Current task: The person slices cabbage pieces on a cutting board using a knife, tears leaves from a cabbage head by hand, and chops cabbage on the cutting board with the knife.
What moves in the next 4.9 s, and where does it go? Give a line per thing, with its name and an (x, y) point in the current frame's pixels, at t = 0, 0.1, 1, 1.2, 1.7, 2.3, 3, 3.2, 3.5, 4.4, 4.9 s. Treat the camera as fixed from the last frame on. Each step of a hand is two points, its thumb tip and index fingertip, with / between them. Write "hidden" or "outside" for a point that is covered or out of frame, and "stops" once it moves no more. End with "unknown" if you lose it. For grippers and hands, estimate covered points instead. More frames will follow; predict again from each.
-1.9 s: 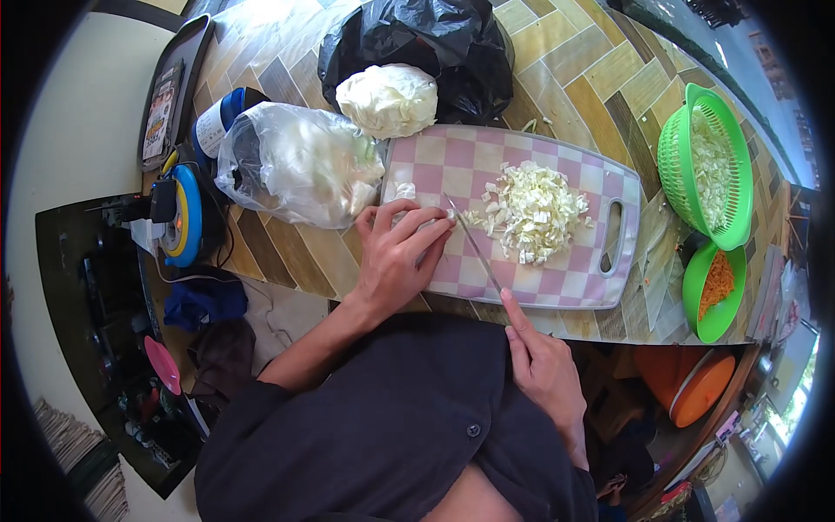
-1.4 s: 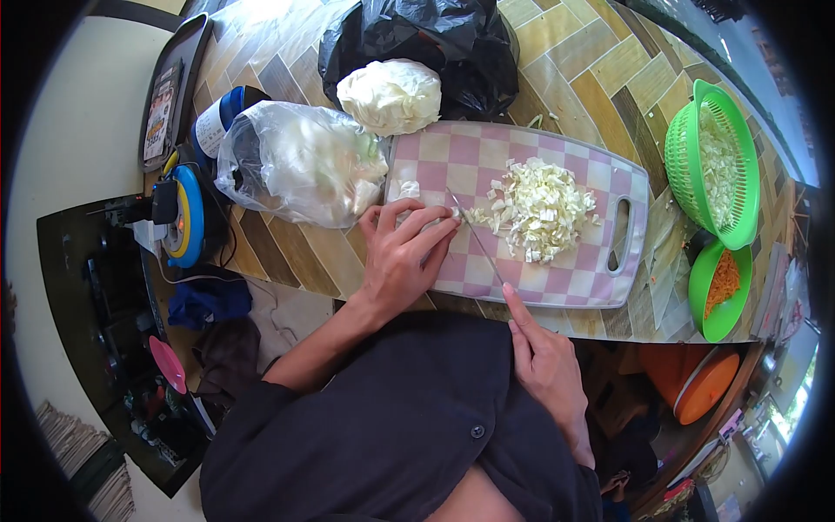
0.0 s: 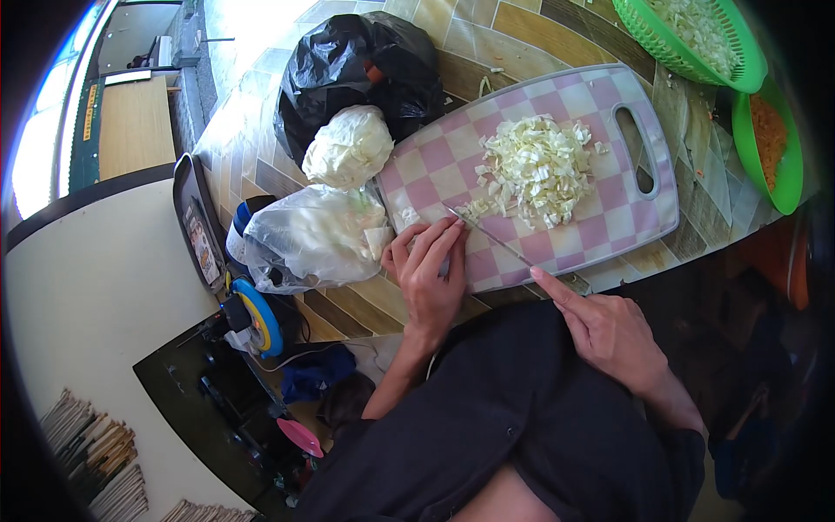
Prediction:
kitchen knife with black handle: (506, 247) (505, 245) (523, 248) (518, 255) (515, 254) (521, 246) (512, 253) (504, 246) (521, 251) (515, 255) (504, 247)
right hand: (563, 310)/(537, 266) (562, 309)/(536, 263) (576, 317)/(554, 267) (574, 320)/(549, 275) (569, 316)/(544, 271) (573, 314)/(548, 267) (564, 313)/(541, 269) (558, 306)/(533, 262) (571, 314)/(550, 271) (565, 316)/(541, 273) (559, 309)/(534, 263)

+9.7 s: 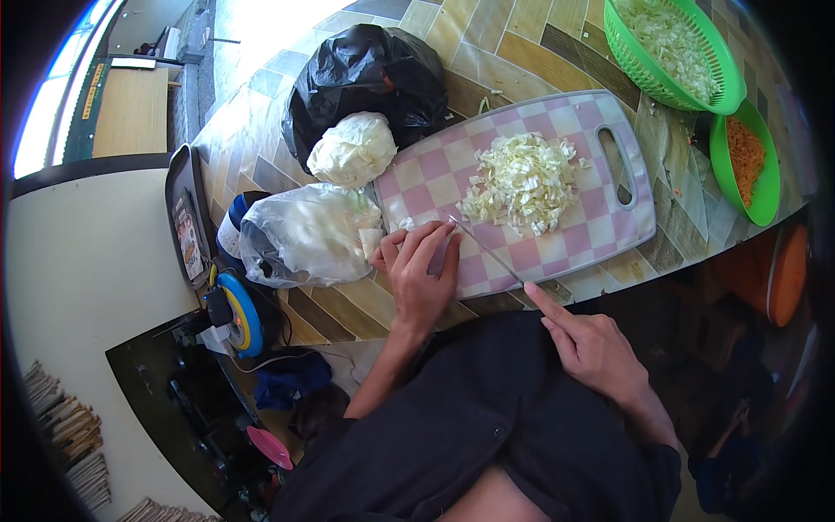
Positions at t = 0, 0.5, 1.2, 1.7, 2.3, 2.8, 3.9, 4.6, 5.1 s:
kitchen knife with black handle: (505, 265) (502, 263) (502, 257) (498, 258) (505, 262) (493, 251) (494, 252) (525, 250) (593, 202)
left hand: (457, 240)/(450, 226) (451, 239)/(449, 228) (451, 237)/(447, 225) (452, 240)/(450, 227) (453, 239)/(448, 231) (454, 235)/(447, 230) (450, 229)/(440, 232) (464, 222)/(457, 217) (491, 199)/(489, 187)
right hand: (548, 326)/(531, 279) (546, 322)/(526, 276) (546, 320)/(528, 273) (544, 320)/(525, 273) (548, 323)/(530, 275) (540, 312)/(521, 266) (541, 313)/(523, 268) (566, 315)/(552, 265) (616, 291)/(616, 241)

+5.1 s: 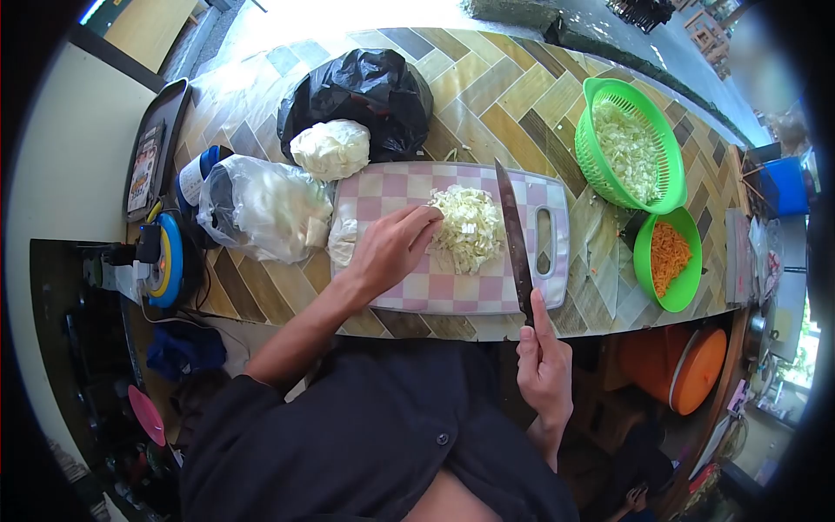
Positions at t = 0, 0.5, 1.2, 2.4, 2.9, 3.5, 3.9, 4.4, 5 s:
kitchen knife with black handle: (518, 254) (512, 251) (474, 249) (424, 269) (424, 275) (420, 272) (413, 265) (417, 269) (435, 296)
white cabbage chunk: (343, 241) (346, 229) (372, 233) (383, 251) (384, 262) (391, 266) (390, 267) (386, 267) (393, 267)
left hand: (434, 230)/(436, 219) (355, 212)/(358, 194) (374, 245)/(366, 202) (384, 261)/(381, 237) stops
right hand: (521, 331)/(530, 289) (522, 320)/(540, 273) (482, 308)/(482, 300) (454, 327)/(446, 281) (450, 335)/(443, 290) (449, 336)/(439, 289) (439, 326)/(432, 278) (445, 332)/(437, 284) (468, 359)/(457, 312)

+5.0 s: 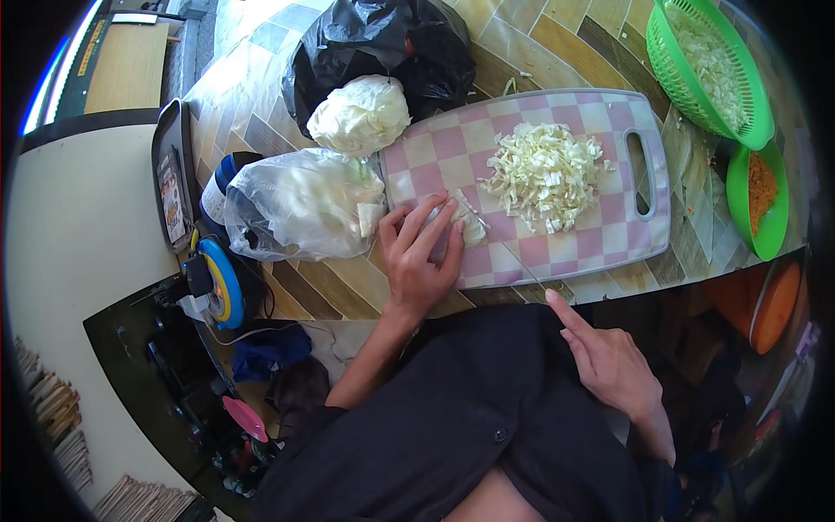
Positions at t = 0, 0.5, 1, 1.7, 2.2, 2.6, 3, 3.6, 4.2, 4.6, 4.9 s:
kitchen knife with black handle: (524, 268) (513, 254) (503, 246) (513, 242) (506, 253) (525, 231) (517, 247) (502, 257) (504, 255) (500, 249) (497, 247)
left hand: (454, 227)/(453, 204) (454, 227)/(452, 207) (454, 228)/(448, 207) (451, 228)/(445, 210) (454, 230)/(447, 211) (455, 234)/(447, 217) stops
right hand: (568, 338)/(553, 286) (556, 318)/(539, 267) (543, 312)/(527, 264) (554, 313)/(540, 262) (545, 322)/(538, 266) (558, 304)/(550, 265) (559, 315)/(543, 263) (545, 322)/(527, 274) (547, 320)/(528, 271) (547, 316)/(524, 267) (547, 314)/(521, 264)

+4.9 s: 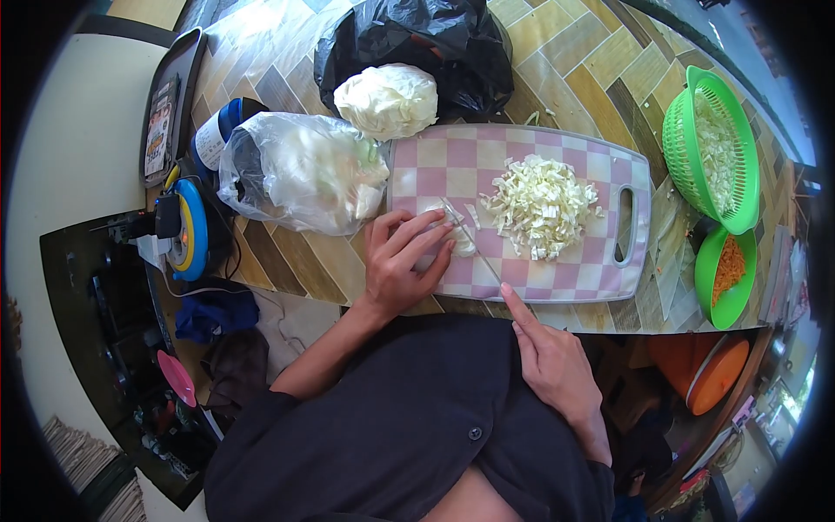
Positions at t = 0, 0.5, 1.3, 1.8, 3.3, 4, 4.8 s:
kitchen knife with black handle: (485, 261) (482, 252) (487, 268) (495, 284) (488, 277) (477, 264) (493, 293)
right hand: (517, 333)/(506, 281) (512, 329)/(504, 274) (516, 345)/(510, 293) (519, 359)/(516, 312) (513, 348)/(510, 299) (503, 338)/(496, 286) (518, 363)/(515, 317)

